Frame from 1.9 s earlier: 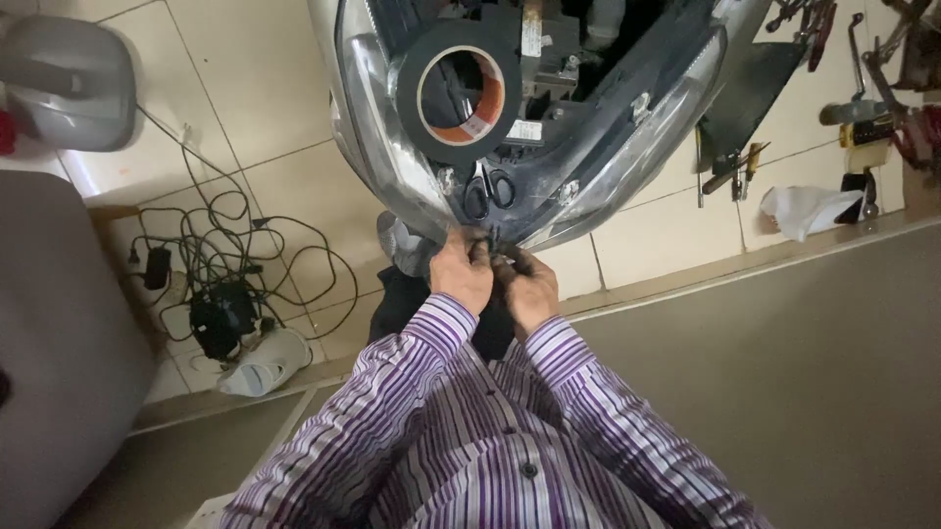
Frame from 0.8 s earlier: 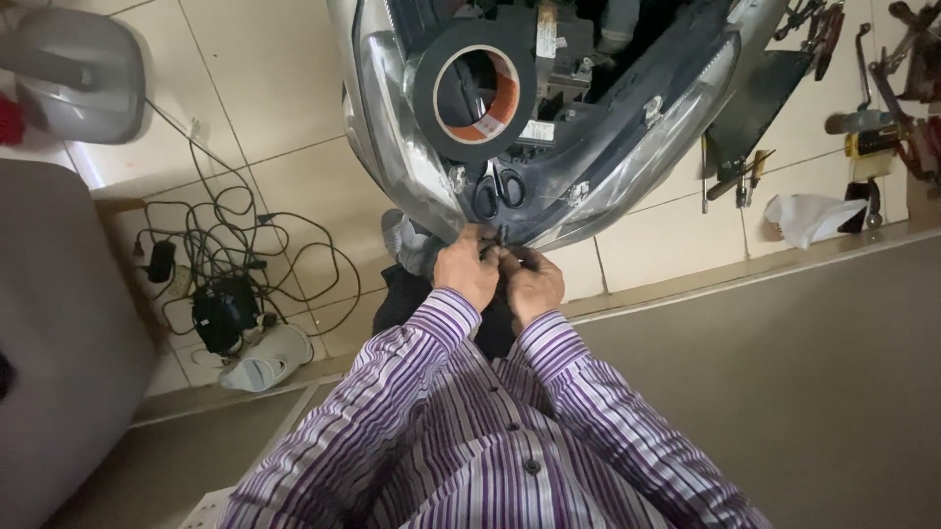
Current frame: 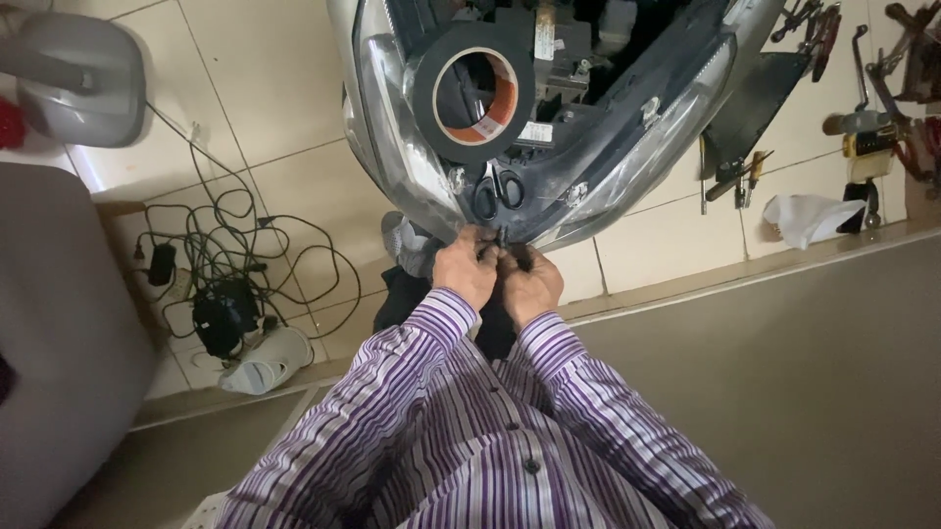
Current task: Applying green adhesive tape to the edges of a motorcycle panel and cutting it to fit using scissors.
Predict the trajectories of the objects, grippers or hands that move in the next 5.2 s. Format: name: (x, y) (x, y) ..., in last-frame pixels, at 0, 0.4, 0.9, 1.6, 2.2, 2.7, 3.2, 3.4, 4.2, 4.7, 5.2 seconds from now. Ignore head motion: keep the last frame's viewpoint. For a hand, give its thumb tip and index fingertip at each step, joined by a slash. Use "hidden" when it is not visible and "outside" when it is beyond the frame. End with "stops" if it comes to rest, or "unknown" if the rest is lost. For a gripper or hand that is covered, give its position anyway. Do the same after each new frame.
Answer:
left hand: (493, 248)/(488, 240) (493, 245)/(487, 238) (495, 247)/(490, 237) (516, 263)/(512, 236) (511, 243)/(500, 232) (512, 237)/(498, 233) (511, 245)/(481, 239) (520, 244)/(481, 241) (512, 240)/(477, 229) (514, 239)/(484, 223) (514, 244)/(493, 236)
right hand: (501, 252)/(502, 257) (500, 257)/(501, 252) (525, 250)/(523, 243) (557, 242)/(580, 203) (609, 183)/(654, 133) (612, 180)/(631, 134) (689, 115)/(746, 70) (703, 71)/(774, 8) (721, 55)/outside (749, 23)/outside (714, 89)/(759, 57)

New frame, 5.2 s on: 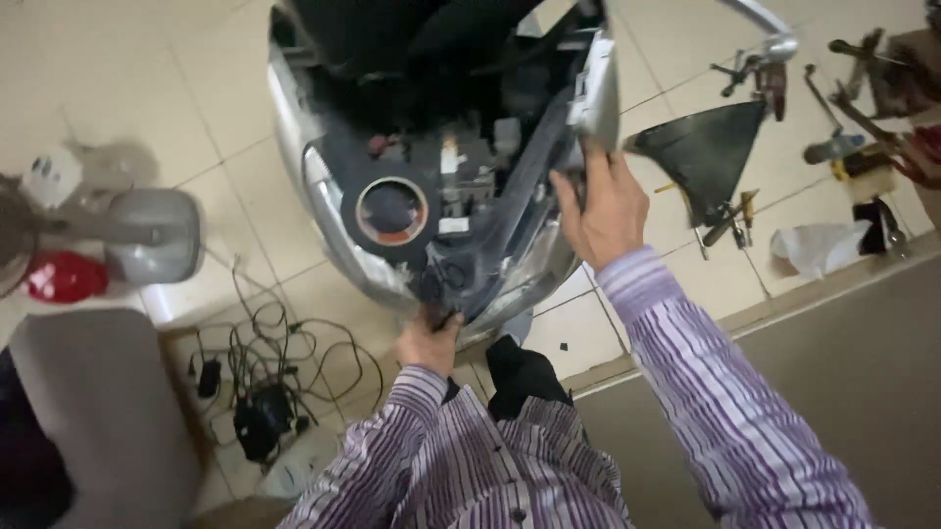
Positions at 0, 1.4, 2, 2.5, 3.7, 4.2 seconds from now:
right hand: (550, 174)/(580, 146) (466, 319)/(473, 322) (472, 323)/(482, 321) (464, 321)/(467, 323) (467, 331)/(471, 316) (471, 333)/(473, 317)

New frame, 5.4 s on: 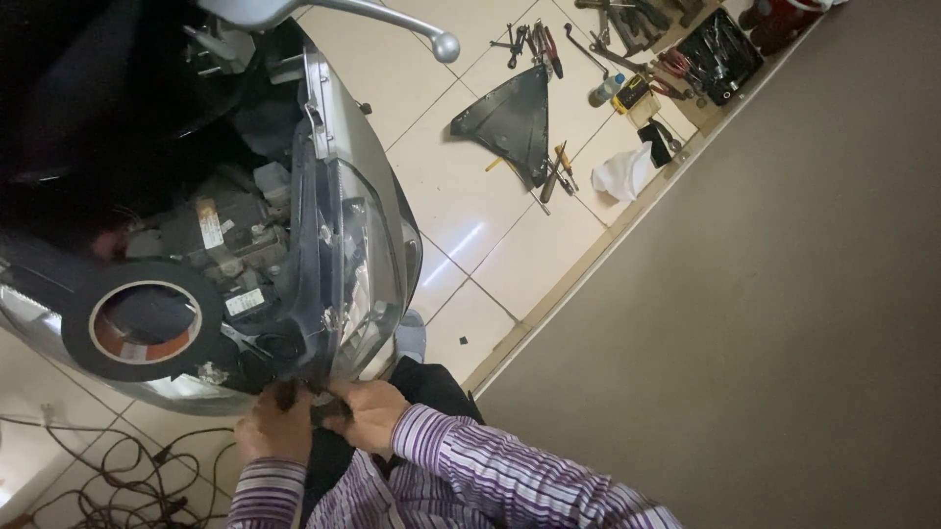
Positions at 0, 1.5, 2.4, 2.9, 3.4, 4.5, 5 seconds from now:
right hand: (320, 416)/(310, 385) (306, 412)/(315, 393) (298, 412)/(301, 393) (298, 427)/(306, 402) (334, 409)/(324, 407) (312, 396)/(317, 401) (312, 403)/(323, 405)

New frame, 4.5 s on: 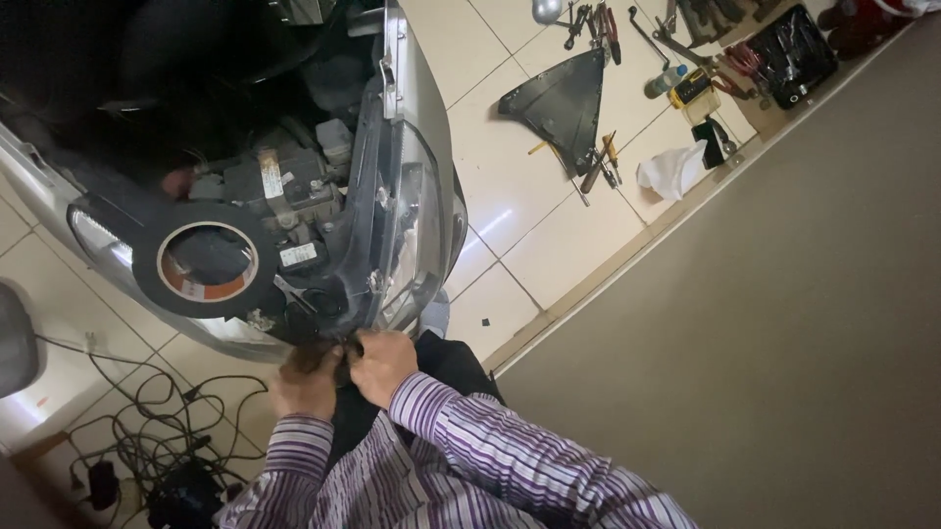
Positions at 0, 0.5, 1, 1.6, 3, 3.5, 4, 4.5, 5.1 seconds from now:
roll of dark green tape: (204, 260) (204, 260) (204, 260) (204, 260) (144, 316) (198, 376) (243, 421) (243, 457) (250, 401)
left hand: (334, 345)/(319, 343) (336, 351)/(323, 350) (329, 355)/(326, 367) (338, 346)/(335, 339) (121, 419)/(120, 388) (170, 439)/(131, 408) (225, 459)/(201, 454) (228, 470)/(215, 469) (229, 464)/(232, 442)
right hand: (348, 352)/(351, 358) (349, 359)/(358, 361) (351, 353)/(365, 363) (353, 349)/(359, 343) (192, 381)/(170, 350) (200, 447)/(198, 408) (246, 474)/(264, 444) (230, 465)/(222, 432) (250, 464)/(225, 458)

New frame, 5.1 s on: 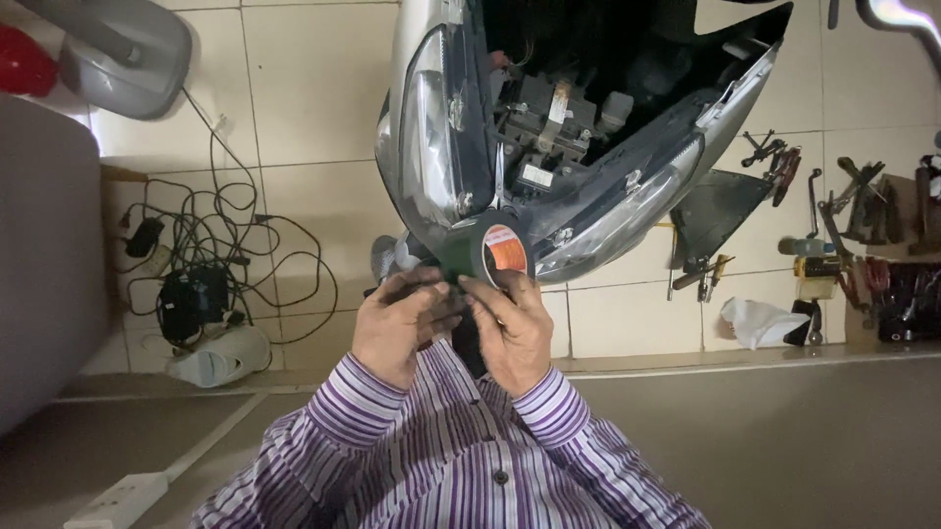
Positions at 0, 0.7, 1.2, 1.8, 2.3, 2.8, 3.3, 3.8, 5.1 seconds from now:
roll of dark green tape: (487, 253) (416, 247) (429, 252) (493, 262) (506, 252) (474, 254) (472, 258) (468, 261) (477, 269)
black-handled scissors: (500, 179) (500, 179) (498, 212) (573, 302) (552, 328) (630, 220) (627, 212) (587, 212) (640, 178)
left hand: (452, 286)/(441, 273) (403, 279)/(378, 248) (405, 276)/(383, 245) (473, 278)/(457, 246) (483, 266)/(469, 228) (458, 274)/(440, 235) (455, 276)/(440, 237) (457, 278)/(441, 239) (464, 287)/(455, 259)
right hand: (471, 297)/(464, 280) (493, 242)/(510, 230) (492, 236)/(507, 215) (541, 336)/(561, 292) (536, 361)/(546, 305) (631, 231)/(642, 192) (625, 217)/(639, 184) (575, 224)/(634, 179) (638, 191)/(688, 150)

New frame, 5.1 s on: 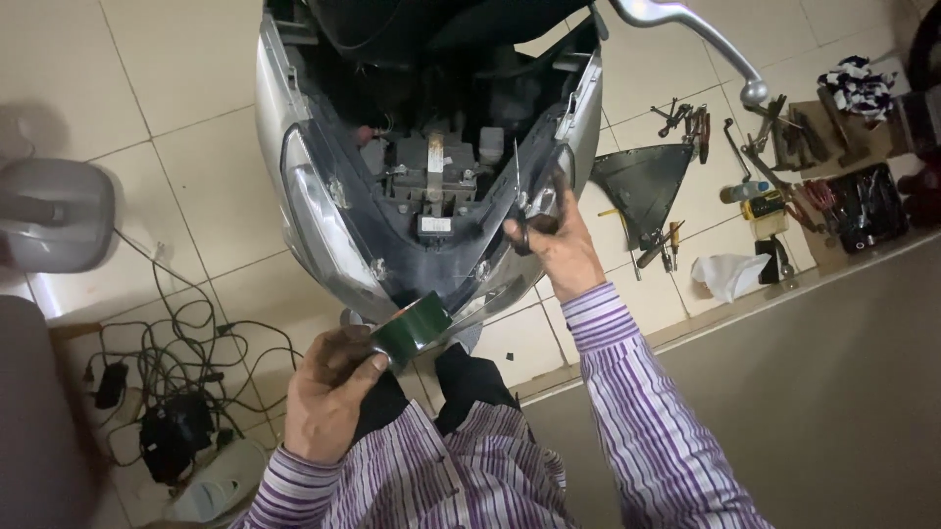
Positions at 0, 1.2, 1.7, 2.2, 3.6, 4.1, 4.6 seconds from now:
roll of dark green tape: (410, 329) (426, 333) (439, 332) (465, 328) (482, 337) (484, 338) (491, 346)
black-handled scissors: (522, 203) (547, 240) (538, 211) (523, 181) (535, 185) (531, 182) (529, 192)
left hand: (381, 360)/(367, 336) (397, 362)/(381, 336) (410, 355)/(400, 335) (439, 354)/(428, 326) (459, 357)/(444, 334) (461, 360)/(444, 340) (469, 368)/(453, 344)
right hand: (505, 224)/(551, 168) (543, 253)/(542, 223) (523, 239)/(561, 172) (515, 198)/(569, 137) (525, 203)/(573, 138) (519, 199)/(573, 135) (513, 206)/(553, 145)

